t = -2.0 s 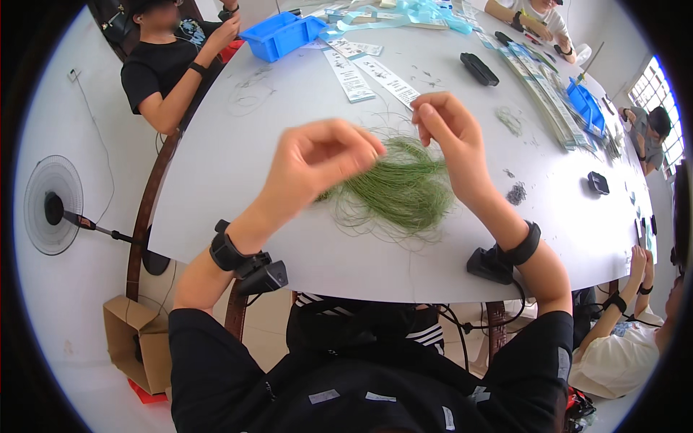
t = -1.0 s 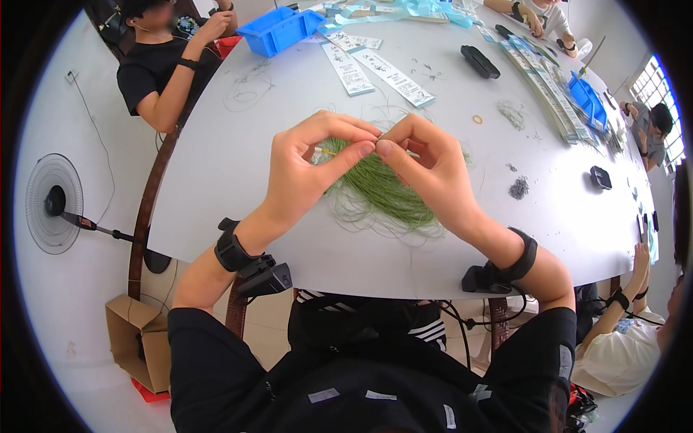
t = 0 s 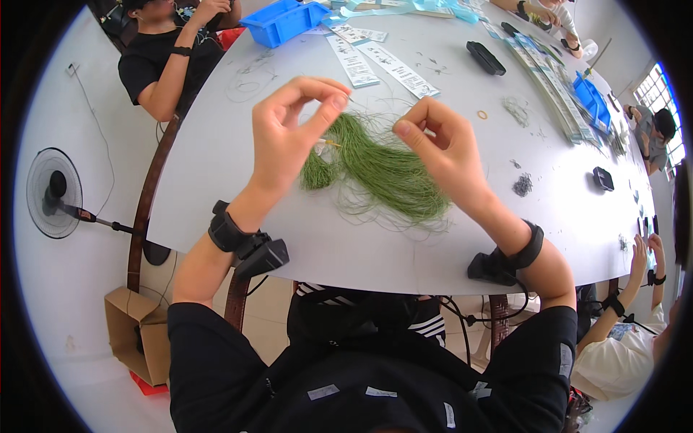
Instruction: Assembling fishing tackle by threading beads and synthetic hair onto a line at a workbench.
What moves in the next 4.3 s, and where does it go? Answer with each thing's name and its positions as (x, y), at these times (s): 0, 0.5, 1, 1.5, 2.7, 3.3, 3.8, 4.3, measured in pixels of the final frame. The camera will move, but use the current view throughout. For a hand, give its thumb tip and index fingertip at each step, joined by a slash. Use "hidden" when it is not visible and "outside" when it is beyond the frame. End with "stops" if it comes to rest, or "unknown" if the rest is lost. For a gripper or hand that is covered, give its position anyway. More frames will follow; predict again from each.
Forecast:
thin green fishing line strand: (371, 114) (353, 62) (354, 55) (362, 56) (318, 93) (339, 122) (338, 128) (346, 114)
left hand: (342, 101)/(343, 99) (257, 50)/(258, 45) (237, 48)/(236, 43) (235, 52)/(237, 48) (282, 74)/(293, 72) (320, 116)/(327, 121) (337, 127)/(342, 126) (331, 101)/(370, 109)
right hand: (400, 127)/(409, 136) (442, 83)/(444, 89) (467, 70)/(468, 76) (484, 68)/(483, 73) (451, 72)/(448, 66) (348, 124)/(346, 108) (342, 130)/(342, 111) (352, 110)/(360, 100)

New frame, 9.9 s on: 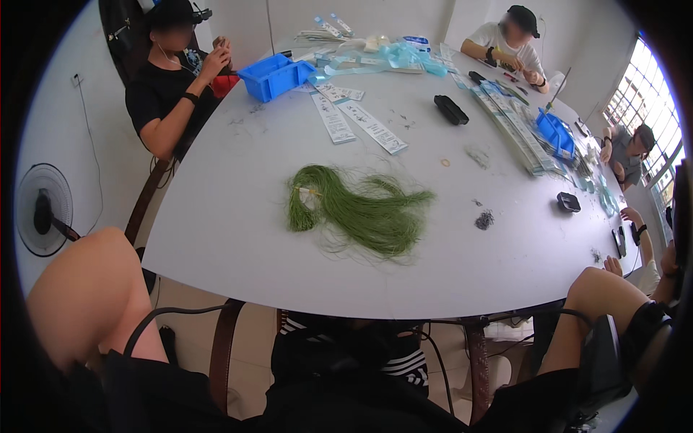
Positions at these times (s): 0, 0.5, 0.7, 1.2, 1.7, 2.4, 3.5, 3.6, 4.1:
thin green fishing line strand: hidden hidden hidden hidden (377, 131) (485, 144) (512, 155) (512, 155) (442, 155)
small metal fishing hook: hidden hidden hidden hidden hidden hidden (460, 200) (460, 198) (434, 131)

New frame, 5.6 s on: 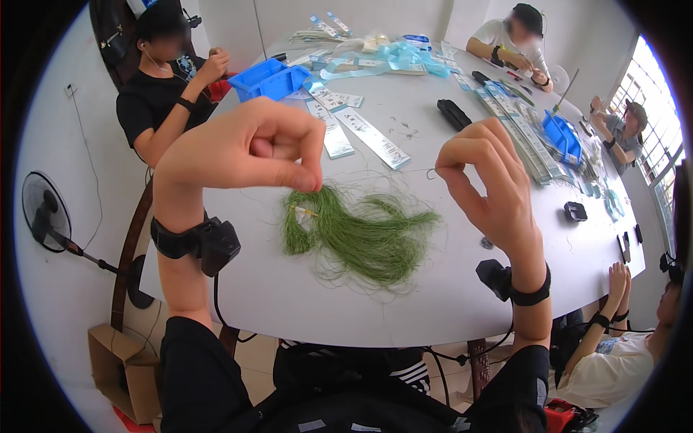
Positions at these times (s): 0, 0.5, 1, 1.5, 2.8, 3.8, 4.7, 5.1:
thin green fishing line strand: (377, 179) (399, 176) (428, 164) (420, 167) (478, 124) (449, 187) (440, 170) (443, 179)
small metal fishing hook: (430, 173) (419, 176) (427, 163) (421, 160) (386, 118) (443, 196) (433, 171) (436, 179)
left hand: (310, 192)/(298, 182) (398, 147)/(411, 134) (422, 159)/(417, 158) (412, 159)/(404, 161) (382, 114)/(375, 123) (424, 187)/(422, 185) (409, 172)/(403, 166) (417, 182)/(413, 179)
right hand: (442, 166)/(450, 158) (430, 172)/(442, 168) (434, 163)/(446, 159) (427, 161)/(401, 151) (640, 143)/(644, 146) (461, 181)/(462, 178) (450, 172)/(453, 165) (454, 175)/(460, 172)

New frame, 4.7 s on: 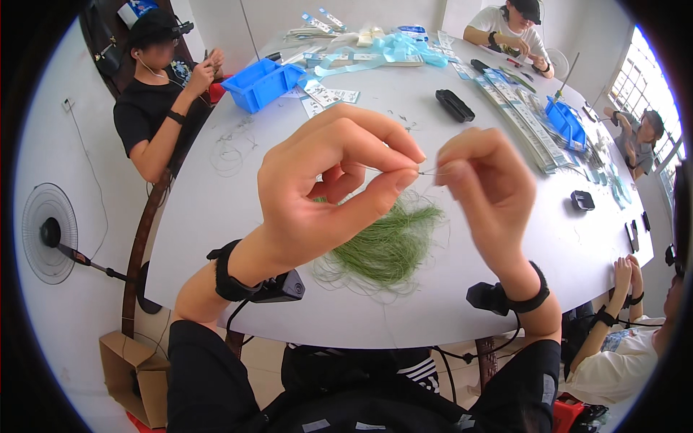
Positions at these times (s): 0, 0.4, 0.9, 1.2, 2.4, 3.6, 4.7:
thin green fishing line strand: (430, 171) (434, 180) (427, 174) (421, 158) (435, 181) (451, 188) (470, 210)
small metal fishing hook: (420, 173) (425, 181) (423, 177) (406, 154) (418, 178) (426, 192) (444, 221)
left hand: (395, 176)/(386, 170) (405, 184)/(399, 183) (402, 179)/(399, 175) (387, 158)/(386, 151) (390, 170)/(394, 166) (401, 188)/(397, 178) (408, 214)/(422, 215)
right hand: (441, 172)/(445, 164) (446, 175)/(452, 171) (434, 176)/(443, 172) (424, 200)/(434, 191) (430, 225)/(434, 219) (482, 182)/(490, 172) (502, 198)/(509, 182)

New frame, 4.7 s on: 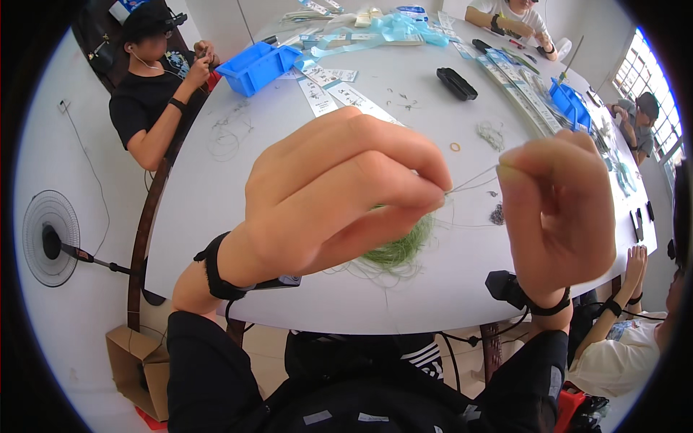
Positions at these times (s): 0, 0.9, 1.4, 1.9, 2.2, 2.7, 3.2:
thin green fishing line strand: (474, 182) (445, 199) (442, 191) (455, 205) (424, 171) (448, 178) (445, 187)
left hand: (407, 188)/(422, 186) (399, 167)/(415, 166) (410, 189)/(415, 182) (414, 203)/(429, 201) (391, 158)/(401, 148) (408, 177)/(418, 170) (410, 185)/(419, 183)
right hand: (509, 170)/(517, 150) (465, 230)/(474, 211) (407, 202)/(411, 198) (450, 157)/(458, 151) (416, 215)/(425, 213) (408, 180)/(410, 181) (434, 148)/(431, 150)

